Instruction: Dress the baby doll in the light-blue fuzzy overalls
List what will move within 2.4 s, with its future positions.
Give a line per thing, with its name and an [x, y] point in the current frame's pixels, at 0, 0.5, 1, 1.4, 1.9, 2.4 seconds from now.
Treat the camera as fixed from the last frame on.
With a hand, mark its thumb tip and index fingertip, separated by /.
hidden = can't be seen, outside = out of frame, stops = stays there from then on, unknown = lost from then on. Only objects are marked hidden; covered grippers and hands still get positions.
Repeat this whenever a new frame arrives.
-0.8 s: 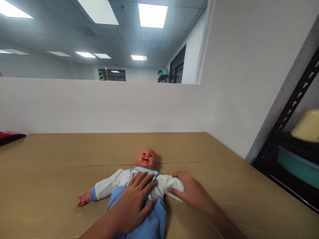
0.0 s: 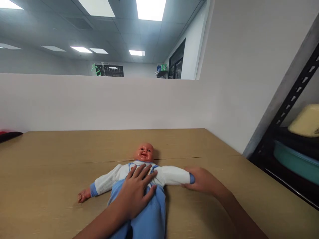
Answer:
baby doll in white shirt: [140, 179] [144, 171] [159, 160] [150, 161] [145, 159] [149, 161]
light-blue fuzzy overalls: [142, 216] [142, 216] [144, 202] [126, 198] [126, 192] [126, 192]
left hand: [156, 184]/[159, 170] [173, 175]/[179, 155] [157, 126]/[157, 132] [136, 129]/[138, 134] [132, 129]/[136, 136] [137, 131]/[140, 137]
right hand: [185, 184]/[184, 178] [183, 168]/[181, 159] [172, 174]/[172, 172] [152, 195]/[158, 176] [148, 184]/[153, 184] [150, 184]/[154, 186]

